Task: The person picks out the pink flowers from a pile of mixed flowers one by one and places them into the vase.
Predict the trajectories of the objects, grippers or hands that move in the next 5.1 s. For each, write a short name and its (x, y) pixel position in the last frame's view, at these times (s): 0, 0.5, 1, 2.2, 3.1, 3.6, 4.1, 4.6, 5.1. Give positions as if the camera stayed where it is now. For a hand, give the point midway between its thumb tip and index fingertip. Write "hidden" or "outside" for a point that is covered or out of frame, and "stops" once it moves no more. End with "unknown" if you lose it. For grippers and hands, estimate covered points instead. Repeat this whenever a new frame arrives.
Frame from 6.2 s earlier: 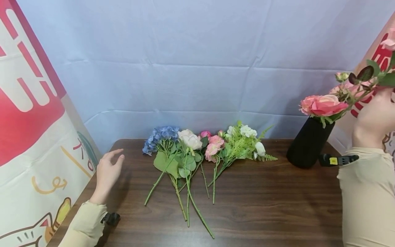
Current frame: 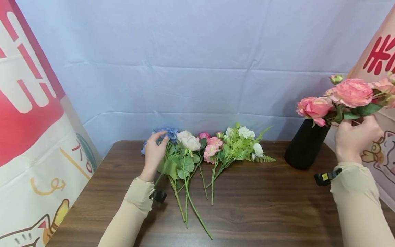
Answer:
left hand: (172, 134) (183, 133) (192, 135) (210, 140) (210, 154) (207, 153) (210, 156) (209, 150) (212, 151)

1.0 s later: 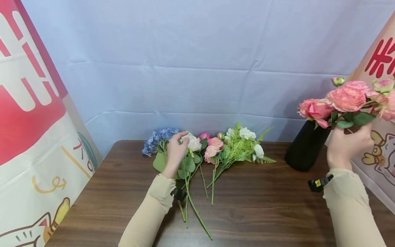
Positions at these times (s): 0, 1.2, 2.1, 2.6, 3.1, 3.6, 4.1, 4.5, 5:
hot pink rose with leaves: (204, 140) (204, 140) (204, 140) (204, 139) (205, 139) (208, 137) (208, 136) (210, 136) (214, 137)
left hand: (193, 135) (211, 140) (211, 154) (208, 153) (211, 156) (210, 150) (213, 151) stops

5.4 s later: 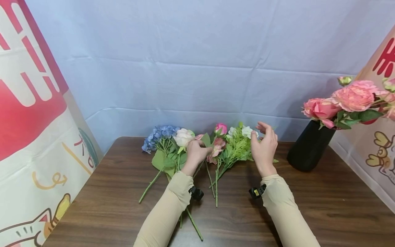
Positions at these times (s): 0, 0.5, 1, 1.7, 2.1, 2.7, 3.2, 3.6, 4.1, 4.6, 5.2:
hot pink rose with leaves: (218, 134) (216, 120) (206, 112) (200, 106) (196, 104) (191, 106) (193, 107) (195, 108) (198, 106) (206, 100) (237, 84)
left hand: (214, 150) (214, 138) (209, 127) (206, 122) (206, 121) (205, 120) (208, 121) (210, 121) (204, 120) (188, 123) (181, 130)
right hand: (260, 127) (254, 127) (246, 124) (233, 121) (228, 122) (217, 132) (216, 137) (217, 137) (219, 136) (230, 129) (255, 117)

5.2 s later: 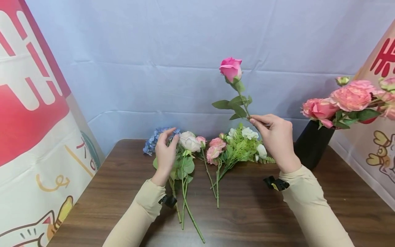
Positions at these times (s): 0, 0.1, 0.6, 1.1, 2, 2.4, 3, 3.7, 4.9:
hot pink rose with leaves: (236, 85) (239, 84) (261, 76) (286, 69) (323, 58) (344, 55) (367, 59) (371, 82) (363, 85)
left hand: (182, 131) (181, 132) (174, 137) (164, 141) (149, 145) (145, 146) (138, 148) (136, 148) (132, 152)
right hand: (254, 118) (257, 117) (274, 109) (295, 103) (324, 93) (336, 92) (342, 96) (337, 106) (342, 98)

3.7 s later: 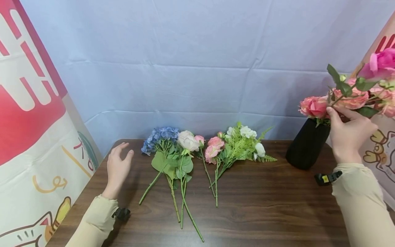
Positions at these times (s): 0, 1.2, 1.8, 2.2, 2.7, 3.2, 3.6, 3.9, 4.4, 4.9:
hot pink rose with leaves: (368, 80) (360, 83) (373, 84) (375, 83) (367, 83) (361, 88) (361, 86) (362, 89) (365, 94) (363, 99)
right hand: (334, 105) (339, 96) (348, 96) (348, 101) (343, 103) (340, 108) (340, 109) (342, 112) (340, 113) (338, 113)

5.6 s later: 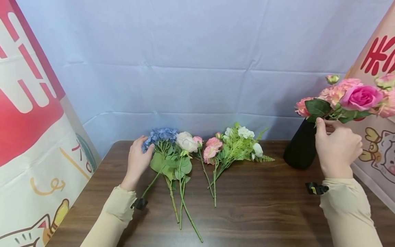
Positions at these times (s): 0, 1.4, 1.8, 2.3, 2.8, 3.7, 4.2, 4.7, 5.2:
small light pink rose: (199, 146) (199, 146) (199, 146) (199, 146) (197, 141) (200, 145) (201, 145) (203, 140) (202, 133)
left hand: (155, 140) (191, 137) (197, 137) (208, 142) (208, 154) (204, 154) (207, 154) (206, 147) (208, 140)
right hand: (327, 120) (273, 129) (262, 131) (255, 131) (247, 130) (243, 131) (240, 133) (239, 133) (236, 133)

